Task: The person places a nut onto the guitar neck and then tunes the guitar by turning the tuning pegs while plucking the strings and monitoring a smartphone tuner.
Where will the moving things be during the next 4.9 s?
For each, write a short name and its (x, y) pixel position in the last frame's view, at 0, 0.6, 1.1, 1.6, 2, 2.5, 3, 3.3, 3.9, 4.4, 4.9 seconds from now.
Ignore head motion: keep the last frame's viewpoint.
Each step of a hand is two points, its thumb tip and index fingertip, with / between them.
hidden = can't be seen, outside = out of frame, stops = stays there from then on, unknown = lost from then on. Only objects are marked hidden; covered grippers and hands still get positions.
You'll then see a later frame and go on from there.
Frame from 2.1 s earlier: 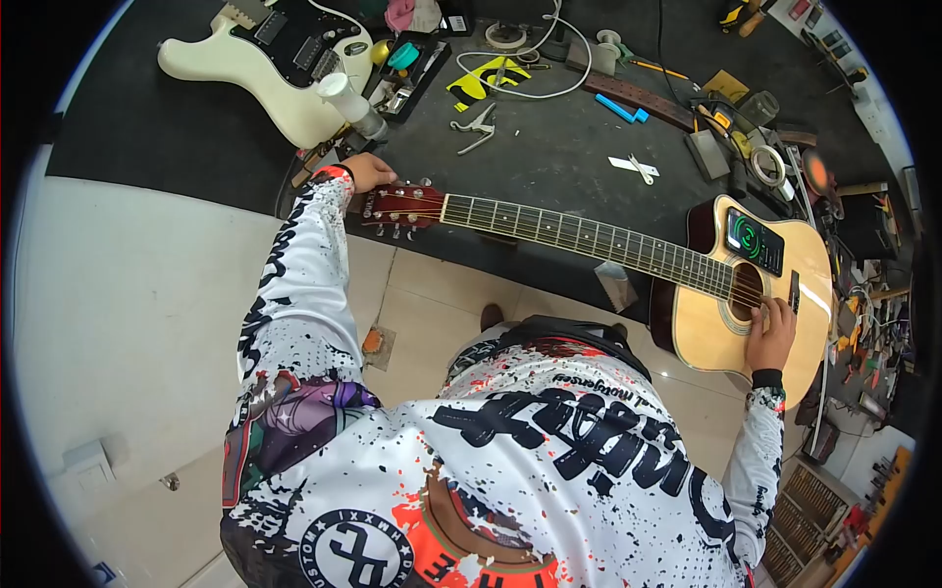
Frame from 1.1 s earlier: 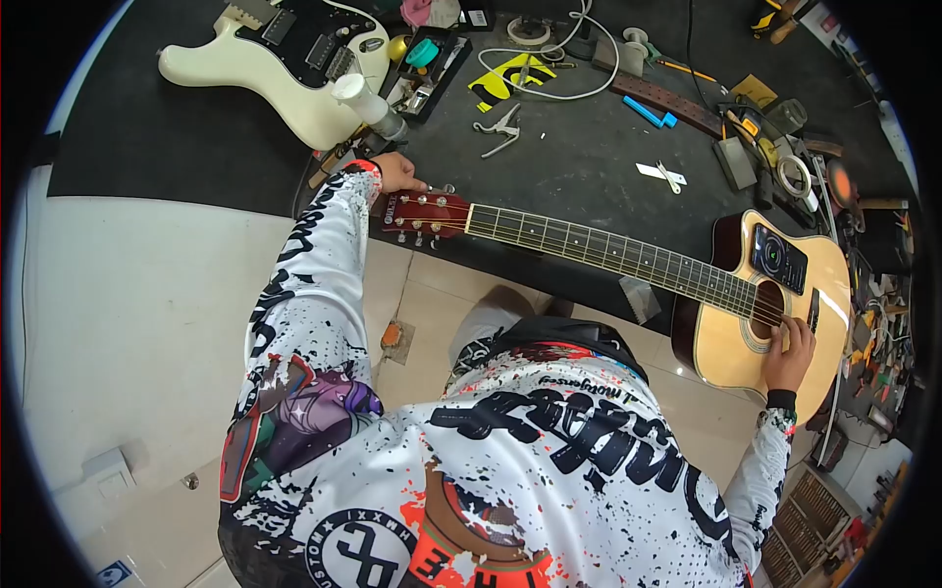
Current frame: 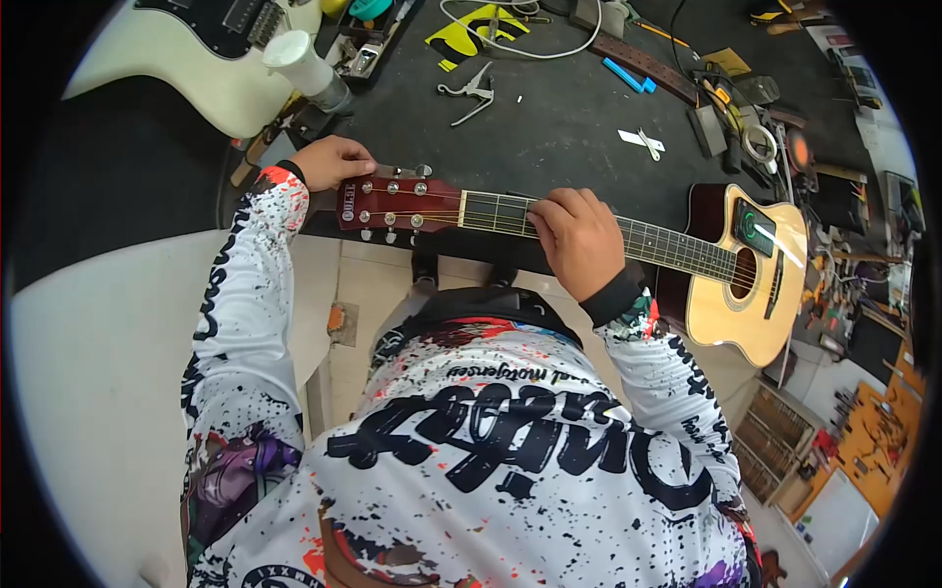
left hand: (373, 163)/(369, 167) (376, 164)/(373, 166) (376, 163)/(373, 164) (375, 163)/(373, 163) (379, 192)/(377, 173) (406, 226)/(399, 192) (409, 225)/(402, 187) (410, 224)/(403, 188) stops
right hand: (539, 215)/(542, 208) (513, 213)/(514, 204) (476, 201)/(480, 196) (478, 207)/(482, 201) (479, 202)/(483, 198) (479, 199)/(483, 195) (477, 199)/(482, 197) (478, 200)/(485, 198) (481, 200)/(487, 196) (485, 200)/(491, 194) (455, 197)/(461, 192)

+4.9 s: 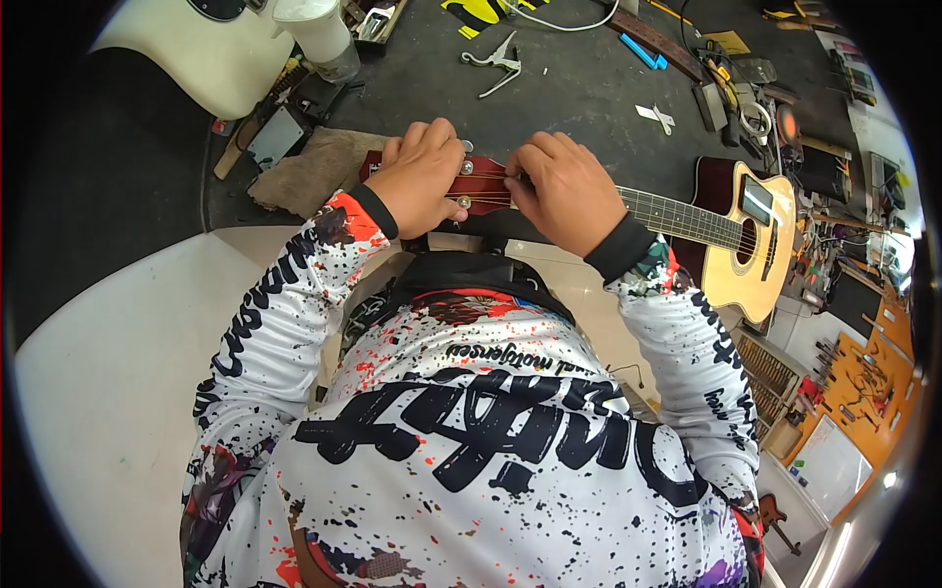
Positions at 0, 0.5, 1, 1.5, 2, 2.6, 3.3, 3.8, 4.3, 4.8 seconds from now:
left hand: (458, 207)/(452, 163) (457, 208)/(453, 161) (453, 210)/(447, 170) (455, 208)/(447, 168) (401, 136)/(406, 129) (416, 140)/(414, 129) (411, 136)/(394, 137) (421, 138)/(386, 140) (406, 137)/(410, 140) (379, 145)/(394, 141)
right hand: (518, 178)/(525, 172) (512, 173)/(514, 167) (524, 196)/(515, 185) (549, 216)/(541, 188) (559, 216)/(546, 186) (566, 214)/(552, 185) (572, 212)/(557, 182) (569, 213)/(561, 184) (695, 248)/(708, 228) (757, 264)/(766, 250)

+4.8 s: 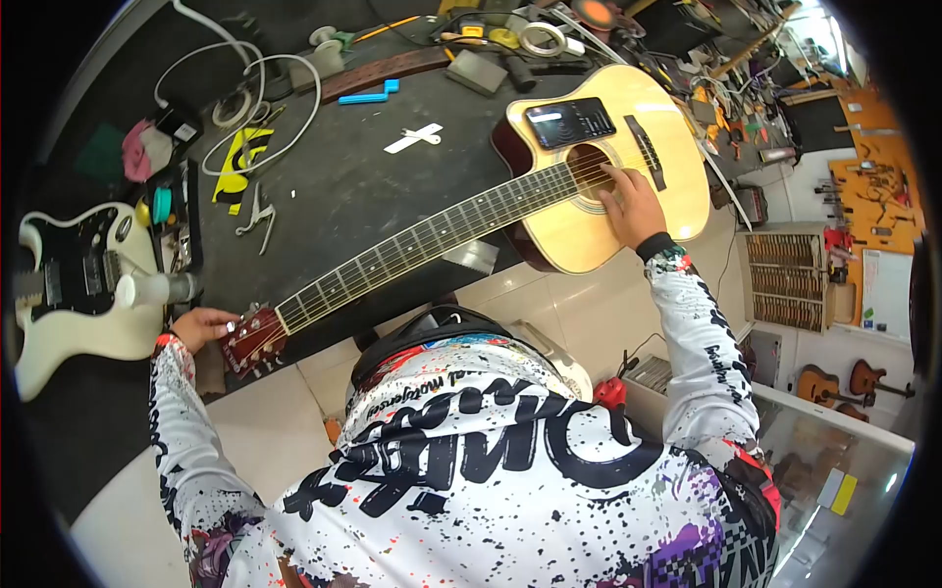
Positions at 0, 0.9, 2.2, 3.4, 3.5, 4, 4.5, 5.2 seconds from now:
left hand: (225, 328)/(237, 317) (229, 320)/(237, 319) (225, 323)/(233, 321) (227, 320)/(223, 317) (226, 318)/(232, 317) (233, 317)/(217, 327) (227, 321)/(222, 326) (229, 319)/(216, 317)

